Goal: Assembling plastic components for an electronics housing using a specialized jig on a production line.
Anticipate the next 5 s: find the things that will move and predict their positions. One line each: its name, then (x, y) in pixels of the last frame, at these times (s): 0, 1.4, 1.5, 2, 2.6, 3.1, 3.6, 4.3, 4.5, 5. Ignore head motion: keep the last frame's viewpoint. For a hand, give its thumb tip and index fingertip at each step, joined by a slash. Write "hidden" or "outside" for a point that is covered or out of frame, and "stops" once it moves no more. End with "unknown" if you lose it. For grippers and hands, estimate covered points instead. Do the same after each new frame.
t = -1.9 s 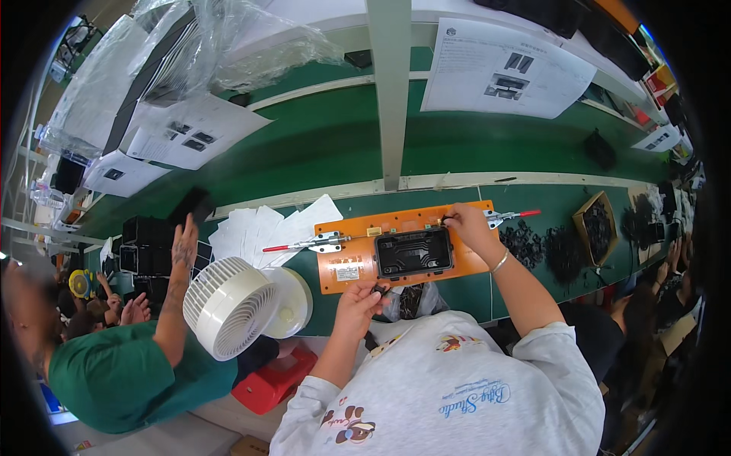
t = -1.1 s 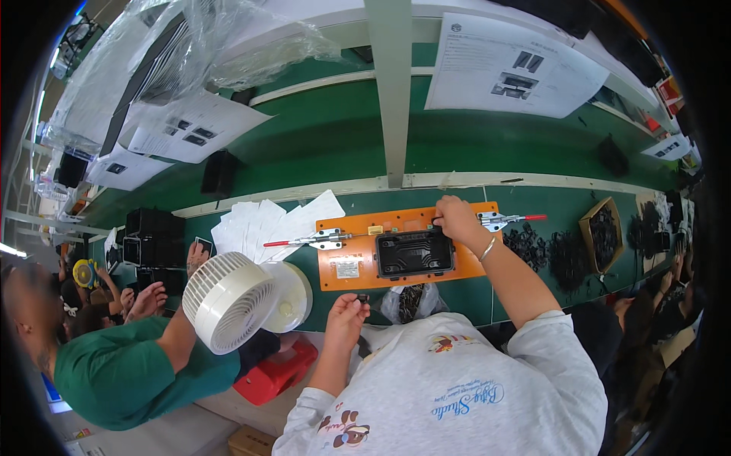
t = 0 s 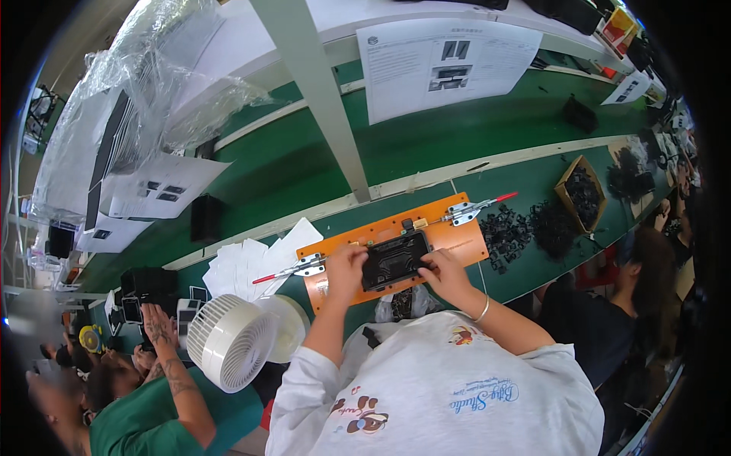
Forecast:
red-handled toggle clamp lever: (499, 199) (499, 199) (499, 199) (499, 199) (502, 202) (493, 197) (497, 197) (487, 200) stops
left hand: (363, 256)/(363, 251) (386, 304)/(382, 300) (398, 316)/(396, 314) (376, 295)/(372, 287) (414, 241)/(400, 212) (412, 244)/(401, 217) (413, 243)/(401, 216) (392, 257)/(378, 237) (318, 289)/(308, 284) (264, 279)/(260, 291)
right hand: (420, 273)/(424, 267) (426, 292)/(428, 284) (412, 312)/(413, 307) (490, 245)/(488, 252) (532, 189)/(516, 192) (515, 164)/(514, 186) (521, 163)/(519, 183) (498, 170)/(499, 189) (475, 176)/(484, 175) (374, 257)/(365, 227)

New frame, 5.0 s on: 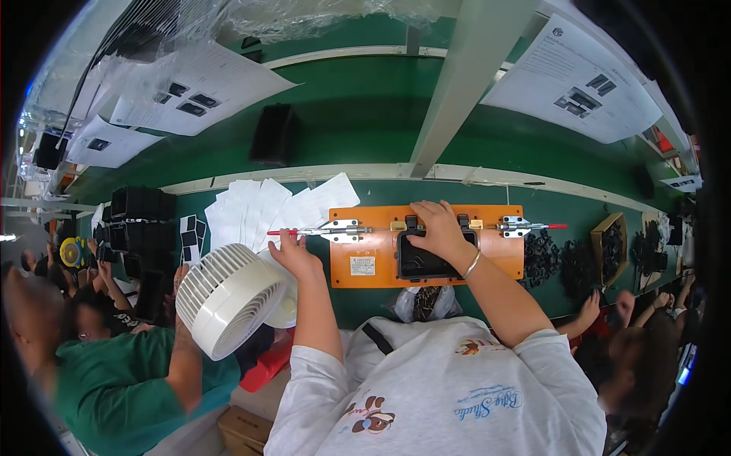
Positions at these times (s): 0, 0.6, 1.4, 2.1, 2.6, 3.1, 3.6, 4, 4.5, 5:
red-handled toggle clamp lever: (287, 233) (299, 230) (344, 229) (359, 232) (362, 232) (315, 232) (316, 233) (317, 233) (328, 231) (350, 230)
left hand: (282, 230)/(271, 240) (260, 213)/(285, 230) (350, 208)/(350, 230) (373, 210)/(367, 233) (380, 211)/(372, 232) (310, 209)/(324, 234) unknown
right hand: (413, 239)/(413, 205) (412, 240)/(412, 205) (410, 240)/(409, 206) (411, 239)/(407, 206) (410, 238)/(409, 205) (416, 237)/(409, 212) (420, 228)/(421, 217) (417, 221)/(420, 208) (410, 241)/(406, 211) (406, 239)/(404, 211)

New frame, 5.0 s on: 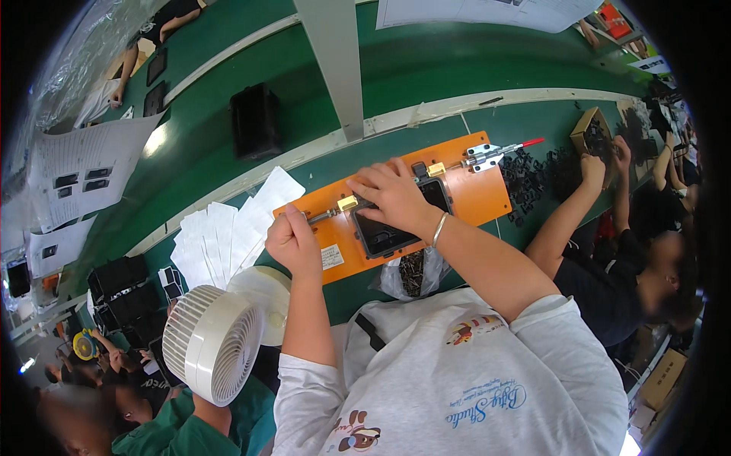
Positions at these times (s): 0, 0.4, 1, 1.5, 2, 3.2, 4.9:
black plastic housing: (397, 221) (398, 220) (401, 218) (401, 216) (404, 215) (419, 208) hidden
black plastic housing: (256, 121) (256, 121) (256, 121) (256, 121) (256, 121) (256, 121) (421, 69)
small black latch clip: (419, 170) (419, 170) (419, 170) (419, 170) (419, 170) (448, 153) hidden
small black latch clip: hidden hidden hidden (363, 191) (369, 186) (384, 161) hidden
red-handled toggle clamp lever: (290, 233) (294, 230) (298, 228) (255, 248) (266, 247) (245, 251) (245, 251)
left hand: (291, 207)/(302, 230) (298, 204)/(305, 229) (303, 201)/(311, 222) (245, 222)/(268, 245) (268, 214)/(282, 236) (391, 238)/(371, 240) (371, 265)/(361, 262)
right hand: (366, 212)/(352, 183) (367, 211)/(352, 183) (370, 210)/(353, 182) (366, 201)/(356, 184) (368, 184)/(369, 179) (461, 195)/(467, 186) (432, 49)/(426, 50)

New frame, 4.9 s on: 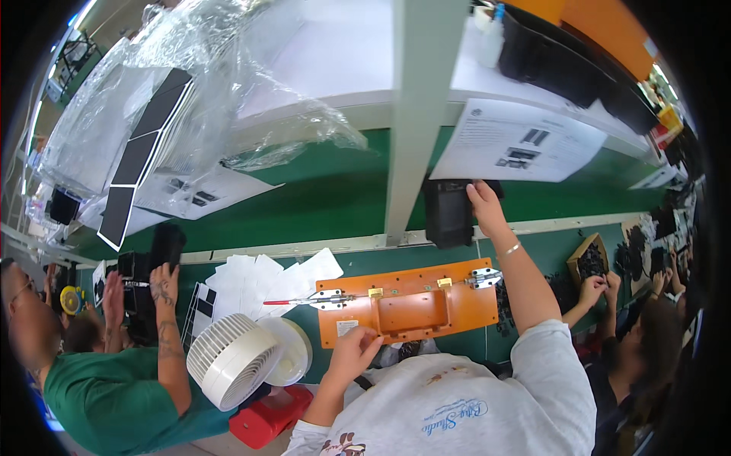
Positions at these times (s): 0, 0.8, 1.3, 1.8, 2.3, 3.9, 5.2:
black plastic housing: (450, 212) (420, 336) (415, 315) stops
small black latch clip: hidden hidden hidden hidden hidden (435, 336) (433, 277)
small black latch clip: hidden hidden hidden hidden hidden (399, 339) (381, 336)
left hand: (381, 339)/(373, 335) (405, 352)/(363, 311) (401, 342)/(372, 300) (394, 341)/(374, 308) (396, 342)/(377, 309) (401, 340)/(407, 335) (382, 337)/(384, 330)
right hand: (465, 187)/(461, 185) (441, 338)/(434, 333) (423, 332)/(422, 325) (498, 300)/(510, 294) (507, 293)/(511, 292) (435, 345)/(432, 335) (434, 280)/(433, 274)

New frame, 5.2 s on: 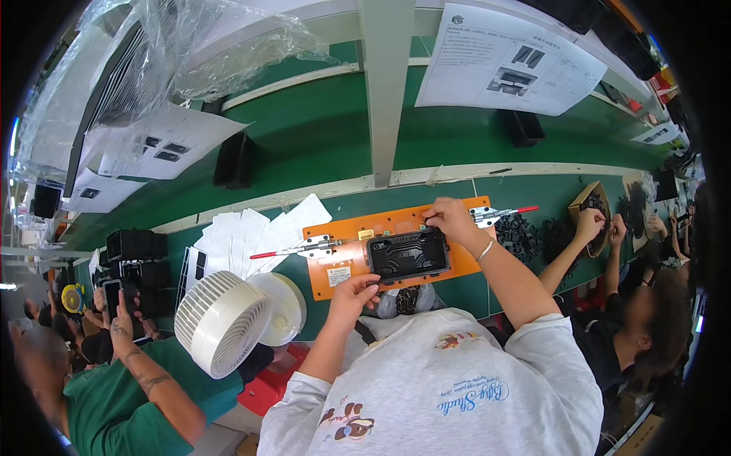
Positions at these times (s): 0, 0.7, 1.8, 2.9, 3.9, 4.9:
small black latch clip: (376, 285) (371, 245) (375, 228) stops
left hand: (377, 286)/(378, 279) (371, 258)/(368, 252) (370, 228)/(364, 219) (397, 309)/(395, 306) (364, 248)/(360, 249) (429, 236)/(414, 207)
right hand: (429, 223)/(427, 216) (428, 217)/(429, 200) (427, 228)/(429, 206) (447, 232)/(448, 229) (466, 242)/(465, 229) (544, 191)/(531, 200)

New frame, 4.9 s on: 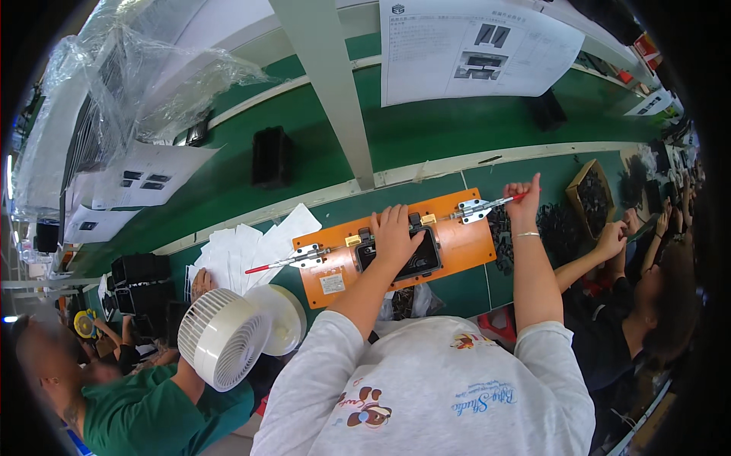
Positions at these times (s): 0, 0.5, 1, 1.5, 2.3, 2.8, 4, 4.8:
red-handled toggle clamp lever: (514, 198) (459, 210) (509, 196) stops
left hand: (420, 234)/(403, 205) (420, 232)/(404, 204) (284, 273)/(269, 275) (248, 258)/(244, 261) (240, 261)/(250, 265) (242, 258)/(252, 263) stops
right hand: (538, 175)/(524, 186) (448, 207)/(463, 205) (406, 235)/(411, 199) (377, 247)/(370, 215) (374, 237)/(375, 228) (372, 233)/(373, 221) (381, 250)/(368, 219) (372, 241)/(365, 221)

